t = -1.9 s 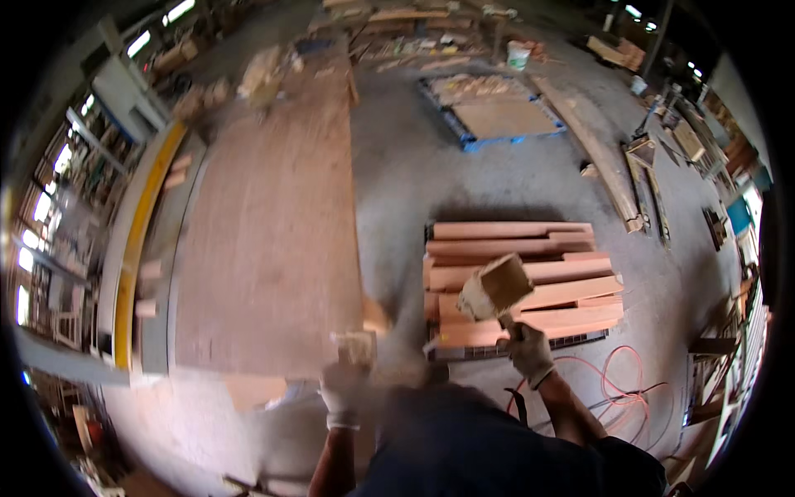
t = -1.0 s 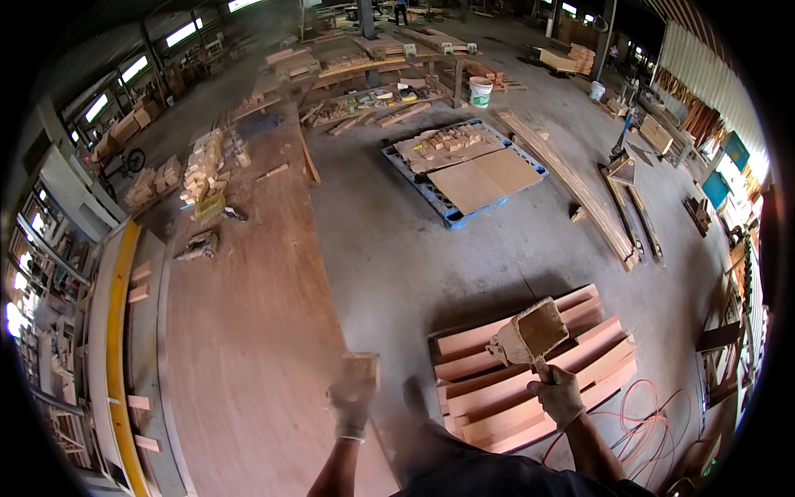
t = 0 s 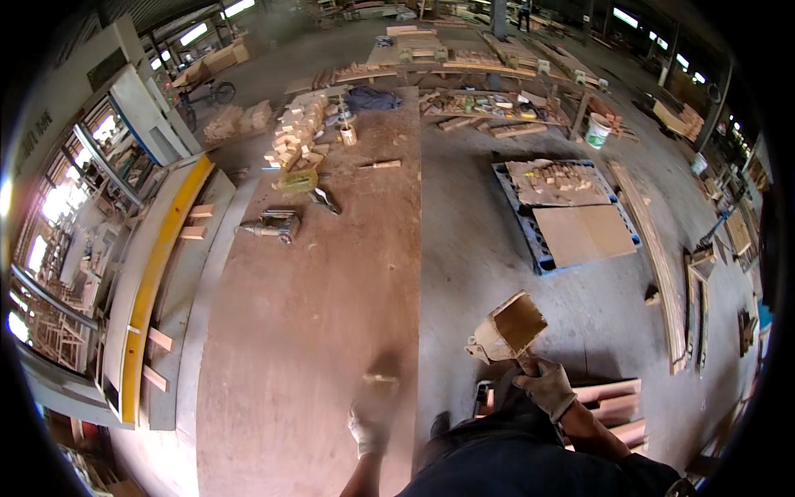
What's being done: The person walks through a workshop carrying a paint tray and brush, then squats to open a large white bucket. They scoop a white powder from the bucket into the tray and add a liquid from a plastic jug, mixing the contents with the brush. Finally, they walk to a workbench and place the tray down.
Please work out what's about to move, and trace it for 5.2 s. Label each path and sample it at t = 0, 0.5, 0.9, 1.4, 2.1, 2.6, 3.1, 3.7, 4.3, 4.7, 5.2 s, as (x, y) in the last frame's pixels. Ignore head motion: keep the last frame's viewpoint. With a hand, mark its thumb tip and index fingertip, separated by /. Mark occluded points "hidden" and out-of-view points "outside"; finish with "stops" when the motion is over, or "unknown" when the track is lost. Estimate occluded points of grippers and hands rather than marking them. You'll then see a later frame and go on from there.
square glue scoop with wooden handle: (511, 328) (475, 247) (454, 189) (412, 153) (380, 199) (377, 204) (379, 224) (375, 228) (377, 213) (373, 192) (374, 200)
small rectangular plastic tray: (379, 389) (413, 337) (403, 261) (384, 202) hidden hidden (383, 211) (382, 213) (379, 200) (391, 201) (409, 203)
thin wooden stirring stick: (344, 112) (344, 112) (344, 112) (344, 112) (344, 112) (344, 112) (346, 115) (357, 97) (348, 83) (357, 104) (374, 148)
left hand: (396, 410)/(365, 398) (435, 344)/(403, 343) (422, 267)/(395, 266) (396, 207)/(373, 205) (389, 210)/(375, 205) (402, 206)/(391, 212) (393, 224)/(383, 218) (392, 225)/(385, 221) (390, 210)/(380, 205) (381, 185)/(368, 186) (389, 207)/(375, 203)
right hand: (517, 381)/(522, 372) (506, 277)/(504, 272) (480, 214)/(477, 213) (439, 171)/(440, 171) (409, 195)/(411, 192) (388, 160)/(391, 162) (341, 137)/(346, 140) (353, 119)/(352, 121) (349, 113)/(349, 116) (368, 157)/(364, 157) (404, 197)/(408, 196)

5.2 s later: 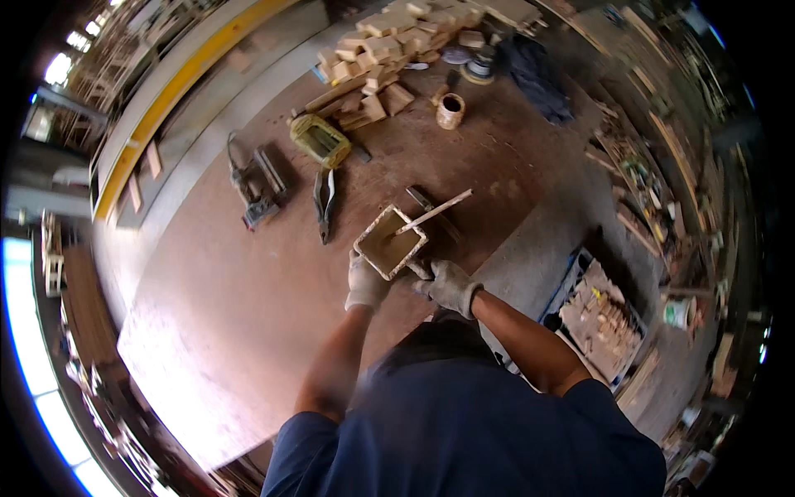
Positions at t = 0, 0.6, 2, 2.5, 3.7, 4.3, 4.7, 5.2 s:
square glue scoop with wooden handle: (390, 242) (429, 305) (583, 492) (603, 491) (650, 451) (663, 449) (676, 434) (693, 422)
small rectangular plastic tray: (423, 288) (438, 326) hidden (593, 492) (644, 457) (656, 454) (670, 440) (688, 427)
thin wooden stirring stick: (434, 212) (497, 327) outside outside (665, 463) (676, 455) (686, 443) (698, 434)
left hand: (402, 262)/(393, 239) (427, 338)/(427, 304) outside (585, 495)/(585, 494) (637, 463)/(638, 463) (652, 459)/(652, 459) (665, 445)/(666, 445) (686, 430)/(687, 429)
right hand: (417, 289)/(427, 285) (425, 355)/(427, 339) outside outside outside (616, 477)/(612, 478) (643, 458)/(639, 458) (637, 463)/(634, 466)

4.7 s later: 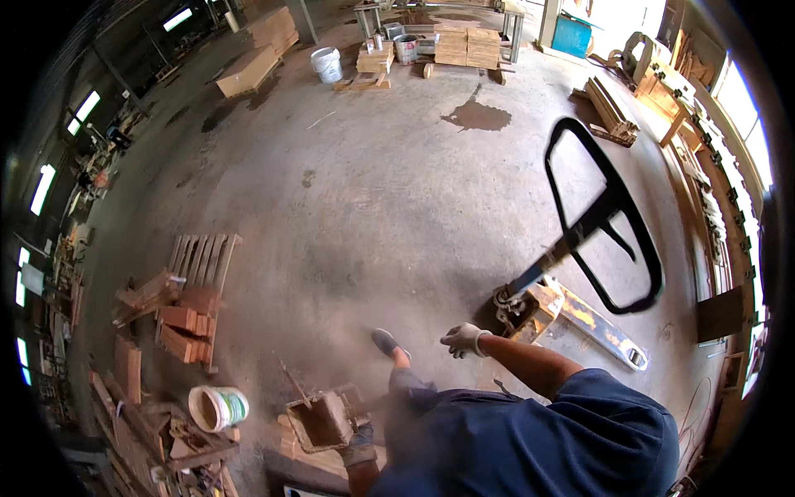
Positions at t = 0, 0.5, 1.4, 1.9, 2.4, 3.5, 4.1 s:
square glue scoop with wooden handle: (319, 422) (263, 257) (258, 142) (256, 95) (255, 72) (266, 48) (283, 33)
small rectangular plastic tray: (347, 403) (287, 247) (276, 136) (271, 91) (268, 70) (278, 49) (292, 33)
thin wooden stirring stick: (293, 381) (265, 239) (259, 114) (261, 83) (257, 65) (272, 44) (292, 32)
left hand: (368, 408)/(366, 413) (296, 256)/(292, 261) (274, 145)/(271, 148) (267, 96)/(264, 97) (271, 72)/(269, 73) (277, 51)/(275, 51) (290, 34)/(288, 33)
right hand: (445, 339)/(449, 343) (465, 310)/(474, 319) (367, 127)/(371, 131) (363, 131)/(366, 136) (330, 77)/(332, 82) (298, 72)/(303, 77) (290, 68)/(292, 72)

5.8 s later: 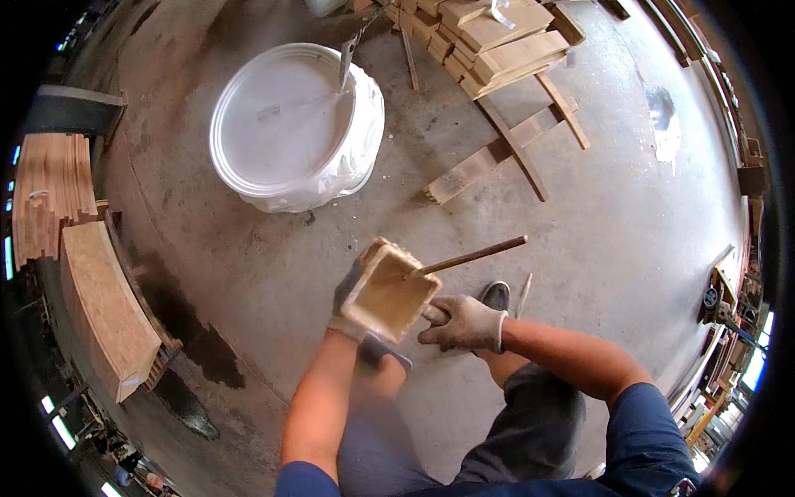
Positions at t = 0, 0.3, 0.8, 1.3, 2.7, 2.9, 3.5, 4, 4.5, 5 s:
square glue scoop with wooden handle: (390, 293) (398, 255) (399, 200) (392, 198) (391, 198) (395, 198) (393, 208) stops
small rectangular plastic tray: (374, 252) (383, 225) (372, 222) (347, 230) hidden hidden hidden hidden hidden hidden
thin wooden stirring stick: (470, 257) (462, 228) (449, 173) (426, 167) (431, 170) (434, 170) (432, 188) stops
round white bucket lid: (282, 119) (282, 119) (282, 119) (282, 119) (269, 114) (272, 106) (270, 116) (272, 116) (240, 99) (126, 201)
metal ladle: (347, 62) (347, 62) (347, 62) (347, 62) (347, 62) (347, 62) (347, 62) (342, 69) (331, 86) (339, 106)
left hand: (373, 255)/(388, 248) (370, 230)/(391, 225) (383, 215)/(383, 210) (357, 230)/(357, 233) (224, 165)/(221, 175) (216, 159)/(217, 164) (232, 167)/(214, 165) (336, 154)/(323, 138) (248, 152)/(229, 137) (152, 235)/(143, 237)
right hand: (423, 341)/(433, 331) (422, 290)/(427, 283) (413, 250)/(417, 248) (421, 236)/(422, 234) (420, 250)/(438, 241) (421, 249)/(436, 242) (375, 160)/(395, 141) (332, 47)/(345, 53) (339, 36)/(347, 43) (358, 62)/(363, 70)

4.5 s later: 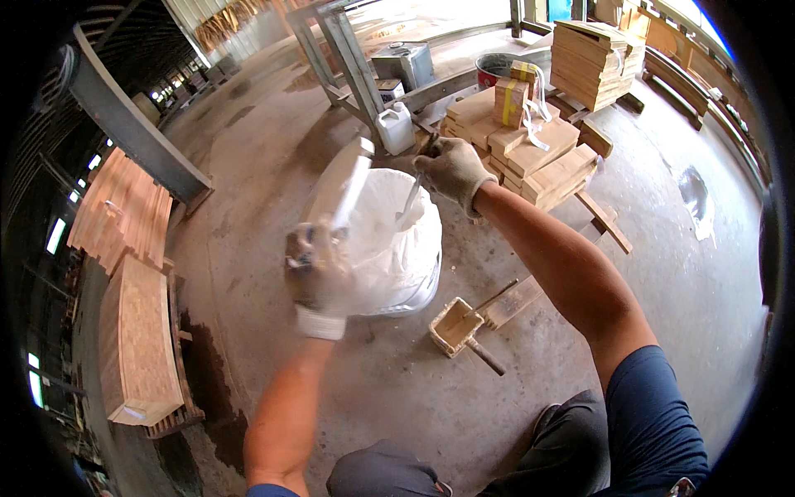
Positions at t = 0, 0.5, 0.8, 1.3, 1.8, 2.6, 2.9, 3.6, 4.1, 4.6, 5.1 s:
square glue scoop with wooden handle: (456, 327) (456, 327) (456, 327) (456, 327) (456, 327) (451, 327) (435, 331) (435, 339) (433, 338) (413, 346) (314, 295)
thin wooden stirring stick: (493, 298) (493, 298) (493, 298) (493, 298) (493, 298) (494, 312) (471, 340) (470, 357) (467, 354) (453, 377) (358, 311)
round white bucket lid: (340, 193) (220, 240) (286, 336) (331, 366) stops
metal ladle: (411, 199) (417, 217) (411, 225) (419, 219) (429, 218) (414, 204) (416, 209) (419, 218) (413, 227) (413, 218) (410, 214)
left hand: (339, 236)/(327, 219) (231, 282)/(222, 280) (266, 351)/(266, 348) (298, 335)/(273, 331) (399, 299)/(399, 276) (465, 352)/(470, 364) (430, 360)/(429, 376) (431, 380)/(428, 385) (428, 364)/(428, 381) (406, 391)/(402, 397) (318, 376)/(314, 366)
right hand: (418, 159)/(423, 167) (431, 183)/(435, 191) (439, 194)/(441, 194) (451, 204)/(448, 195) (460, 208)/(458, 198) (448, 204)/(449, 205) (422, 217)/(424, 215) (436, 209)/(439, 212) (431, 205)/(440, 208) (456, 192)/(462, 201) (448, 185)/(446, 194)

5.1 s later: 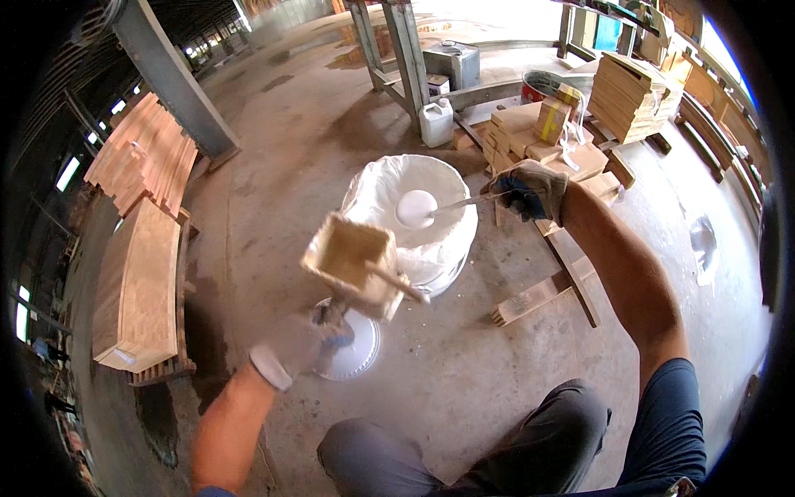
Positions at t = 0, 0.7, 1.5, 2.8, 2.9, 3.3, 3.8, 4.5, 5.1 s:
square glue scoop with wooden handle: (353, 262) (366, 233) (344, 182) (377, 191) (378, 192) (372, 196) stops
thin wooden stirring stick: (397, 282) (417, 245) (402, 193) (424, 173) (425, 175) (417, 176) (417, 185) (415, 197) (416, 209)
metal ladle: (456, 205) (461, 194) (460, 182) (412, 115) (410, 115) (404, 130) (406, 141) (412, 151) (414, 158)
left hand: (346, 338)/(341, 329) (358, 303)/(348, 300) (329, 239)/(323, 243) (378, 215)/(366, 244) (380, 216)/(365, 243) (374, 214)/(361, 244) (372, 219)/(365, 250) (370, 227)/(366, 255) (368, 256)/(365, 256)
right hand: (493, 186)/(490, 194) (500, 175)/(500, 185) (502, 173)/(506, 180) (483, 123)/(462, 115) (485, 129)/(463, 118) (501, 157)/(461, 134) (507, 178)/(464, 138) (513, 203)/(479, 157) (518, 215)/(484, 172)

